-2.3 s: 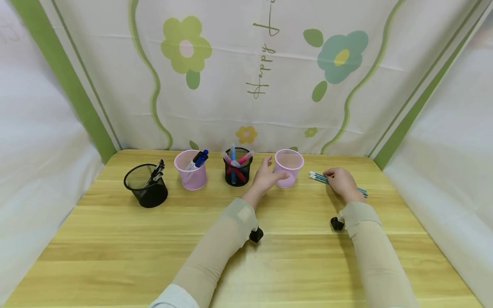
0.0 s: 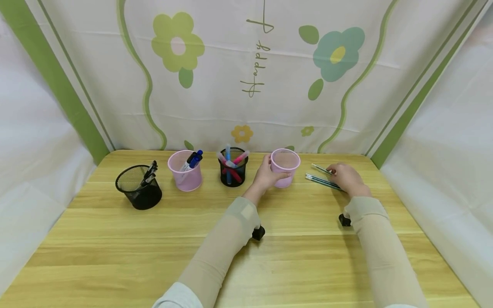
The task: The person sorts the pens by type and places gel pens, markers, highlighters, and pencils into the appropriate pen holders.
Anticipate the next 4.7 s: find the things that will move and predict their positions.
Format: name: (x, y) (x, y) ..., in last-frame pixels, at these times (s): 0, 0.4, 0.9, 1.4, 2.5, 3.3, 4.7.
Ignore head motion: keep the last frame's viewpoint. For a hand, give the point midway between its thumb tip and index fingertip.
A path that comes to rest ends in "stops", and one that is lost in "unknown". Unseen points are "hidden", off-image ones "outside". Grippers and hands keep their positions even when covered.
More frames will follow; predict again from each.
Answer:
teal pencil with white eraser: (335, 175) (334, 172) (332, 164) (330, 156) (316, 139) (303, 152) (292, 155)
right hand: (330, 174) (330, 168) (329, 158) (328, 146) (322, 128) (307, 145) (320, 147)

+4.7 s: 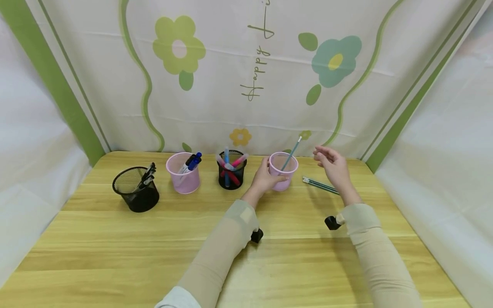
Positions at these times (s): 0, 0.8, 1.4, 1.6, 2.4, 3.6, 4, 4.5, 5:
teal pencil with white eraser: (330, 187) (330, 187) (330, 187) (331, 186) (331, 184) (328, 174) (327, 165) (324, 155) (321, 144)
right hand: (318, 150) (320, 175) (327, 182) (327, 183) (328, 181) (326, 169) (326, 160) (326, 148) (324, 140)

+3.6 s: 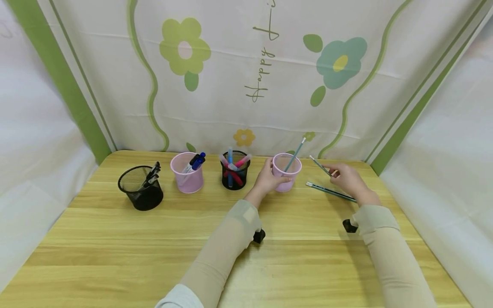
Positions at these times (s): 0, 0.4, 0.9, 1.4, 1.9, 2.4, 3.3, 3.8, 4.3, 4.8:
teal pencil with white eraser: (331, 175) (331, 167) (328, 157) (325, 146) (315, 150) (306, 155) (294, 159) stops
right hand: (330, 171) (330, 162) (330, 150) (328, 142) (316, 147) (306, 154) (310, 152) (319, 161) (325, 175) (329, 186)

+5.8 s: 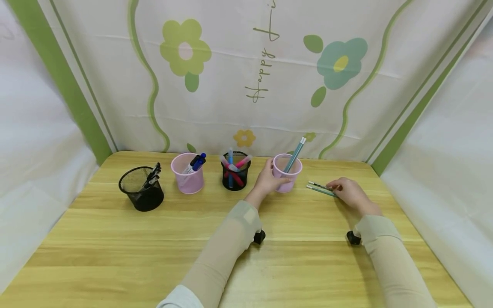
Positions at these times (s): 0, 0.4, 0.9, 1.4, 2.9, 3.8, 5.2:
dark striped pencil with white eraser: (334, 191) (335, 189) (336, 188) (335, 184) (322, 156) (311, 150) (295, 159)
right hand: (333, 189) (335, 186) (334, 186) (334, 182) (323, 150) (312, 150) (321, 152)

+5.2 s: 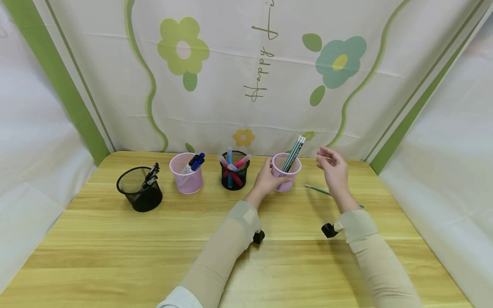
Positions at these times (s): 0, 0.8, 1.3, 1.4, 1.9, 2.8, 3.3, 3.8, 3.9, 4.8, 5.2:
teal pencil with white eraser: (334, 195) (334, 195) (334, 195) (334, 195) (334, 195) (333, 195) (333, 195) (332, 194) (333, 193) (332, 180) (329, 170)
right hand: (320, 151) (322, 164) (326, 174) (326, 177) (327, 187) (328, 192) (325, 191) (327, 190) (327, 189) (327, 173) (326, 163)

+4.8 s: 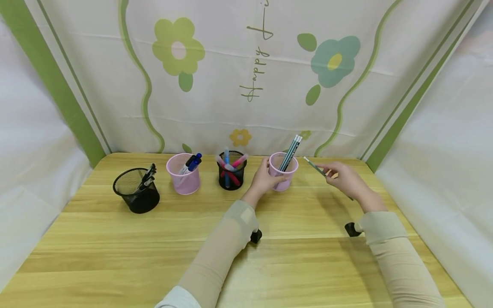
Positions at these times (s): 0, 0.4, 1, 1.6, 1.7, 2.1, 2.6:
teal pencil with white eraser: (328, 178) (325, 169) (317, 146) (309, 145) (307, 148) (302, 154) (292, 157)
right hand: (323, 171) (323, 161) (319, 139) (312, 141) (310, 144) (306, 150) unknown

